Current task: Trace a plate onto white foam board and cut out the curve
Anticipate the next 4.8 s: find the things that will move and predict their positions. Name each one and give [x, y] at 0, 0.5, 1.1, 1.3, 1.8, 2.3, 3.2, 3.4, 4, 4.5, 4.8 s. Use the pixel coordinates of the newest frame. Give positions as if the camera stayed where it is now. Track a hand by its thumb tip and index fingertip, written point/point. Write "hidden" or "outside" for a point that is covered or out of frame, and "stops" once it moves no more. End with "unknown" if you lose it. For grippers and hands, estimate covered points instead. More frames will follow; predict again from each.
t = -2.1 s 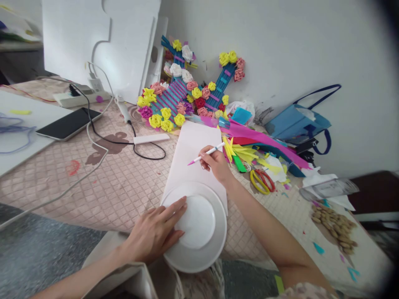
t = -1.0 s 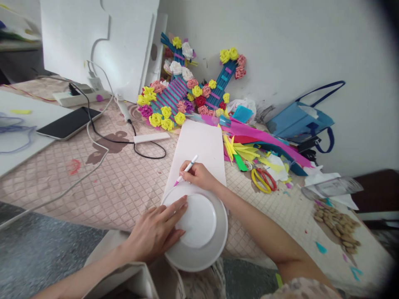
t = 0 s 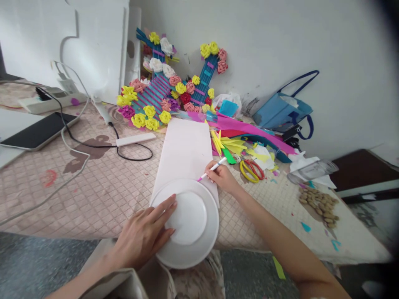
white round plate: [186, 222] [186, 221] [185, 224] [183, 229] [179, 239] [182, 239] [187, 149] [193, 149] [193, 155] stops
white pen with pink tip: [213, 169] [230, 184] [248, 200] [249, 209] [246, 212] [234, 235] [253, 209] [251, 207] [246, 200] [239, 199] [236, 198]
left hand: [169, 227]/[176, 208] [170, 227]/[176, 207] [168, 231]/[177, 208] [165, 240]/[175, 213] [155, 269]/[168, 225] [146, 248]/[171, 233] [160, 151]/[174, 144] [172, 147]/[182, 142] [172, 160]/[188, 153] [177, 188]/[188, 182] [194, 222]/[206, 216]
right hand: [206, 172]/[208, 175] [222, 186]/[222, 190] [240, 194]/[234, 191] [239, 202]/[232, 199] [236, 206]/[229, 202] [225, 229]/[215, 221] [241, 201]/[234, 197] [239, 199]/[234, 197] [234, 193]/[230, 192] [227, 194]/[225, 198] [224, 194]/[222, 198]

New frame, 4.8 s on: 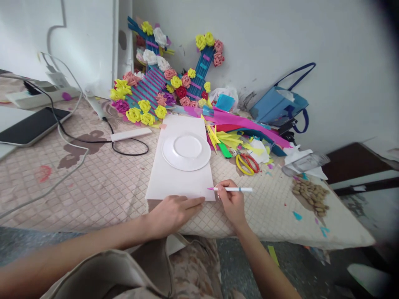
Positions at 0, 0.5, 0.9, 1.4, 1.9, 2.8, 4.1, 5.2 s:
white pen with pink tip: [231, 189] [229, 190] [228, 189] [227, 190] [235, 185] [215, 156] [204, 143] [204, 146]
left hand: [190, 213]/[201, 208] [190, 215]/[202, 209] [190, 214]/[202, 208] [190, 214]/[202, 208] [190, 215]/[202, 208] [180, 198]/[186, 195] [183, 148]/[186, 152] [175, 138]/[173, 140]
right hand: [219, 186]/[217, 190] [217, 187]/[215, 190] [216, 187]/[215, 189] [215, 188]/[213, 191] [223, 181]/[221, 183] [204, 155]/[203, 157] [203, 138]/[199, 144] [202, 142]/[198, 146]

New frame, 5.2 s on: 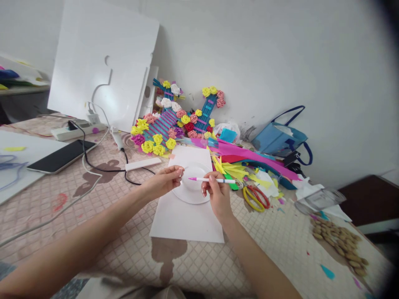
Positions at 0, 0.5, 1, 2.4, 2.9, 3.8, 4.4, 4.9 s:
white round plate: [193, 185] [193, 185] [193, 185] [193, 185] [193, 185] [238, 178] [271, 187] [278, 188]
white pen with pink tip: [212, 180] [204, 190] [204, 190] [225, 182] [246, 183] [274, 183] [293, 195] [269, 196]
left hand: [185, 172]/[182, 173] [185, 176]/[183, 176] [187, 178]/[185, 182] [207, 185]/[218, 171] [181, 171]/[179, 159] [179, 174]/[175, 165] [178, 175]/[176, 167] [177, 176]/[176, 168]
right hand: [210, 176]/[206, 180] [197, 189]/[193, 186] [198, 189]/[194, 185] [213, 185]/[212, 174] [239, 182]/[237, 178] [262, 178]/[267, 180] [285, 189]/[291, 192] [261, 193]/[261, 189]

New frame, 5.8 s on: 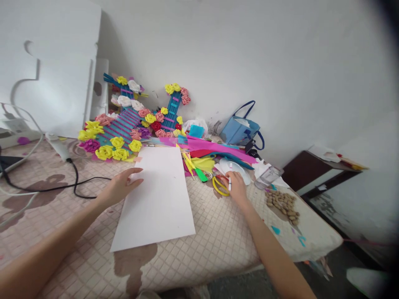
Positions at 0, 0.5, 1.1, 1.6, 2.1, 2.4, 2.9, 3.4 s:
white pen with pink tip: [229, 183] [234, 189] [228, 188] [230, 189] [225, 171] [212, 168] [204, 173] [192, 179]
left hand: [141, 180]/[141, 172] [141, 180]/[141, 172] [141, 180]/[141, 172] [142, 181]/[141, 173] [141, 181]/[141, 173] [141, 181]/[141, 173] [141, 178]/[138, 170] [138, 173]/[134, 168]
right hand: [224, 180]/[225, 179] [231, 189]/[230, 186] [223, 190]/[226, 185] [227, 189]/[228, 186] [228, 175]/[218, 172] [223, 174]/[214, 171] [221, 168]/[220, 168] [188, 183]/[192, 181]

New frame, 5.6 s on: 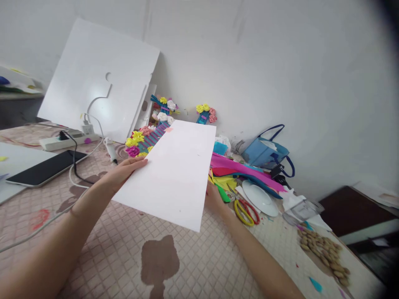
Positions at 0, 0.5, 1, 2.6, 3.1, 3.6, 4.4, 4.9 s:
white foam board: [175, 174] [180, 191] [176, 186] [175, 183] [176, 193] [189, 237] hidden hidden
green utility knife: [223, 194] [223, 194] [230, 188] hidden [221, 186] [225, 190] [217, 174] [205, 182]
small pink piece of tape: [168, 130] [179, 148] [174, 148] [169, 145] [171, 152] [162, 183] hidden hidden
left hand: [150, 164]/[151, 160] [163, 176]/[163, 172] [161, 175]/[161, 173] [160, 178]/[160, 175] [161, 188]/[162, 182] [170, 251]/[171, 234] unknown

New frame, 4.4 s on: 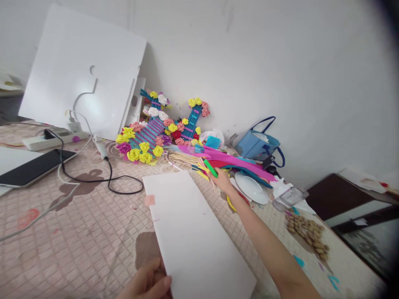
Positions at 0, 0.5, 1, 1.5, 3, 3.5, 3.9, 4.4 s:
green utility knife: [210, 168] [197, 175] [193, 155] [208, 181] [204, 185] stops
right hand: [209, 175]/[210, 175] [195, 184]/[196, 183] [187, 162]/[187, 164] [201, 187]/[203, 192] [204, 192]/[201, 189] stops

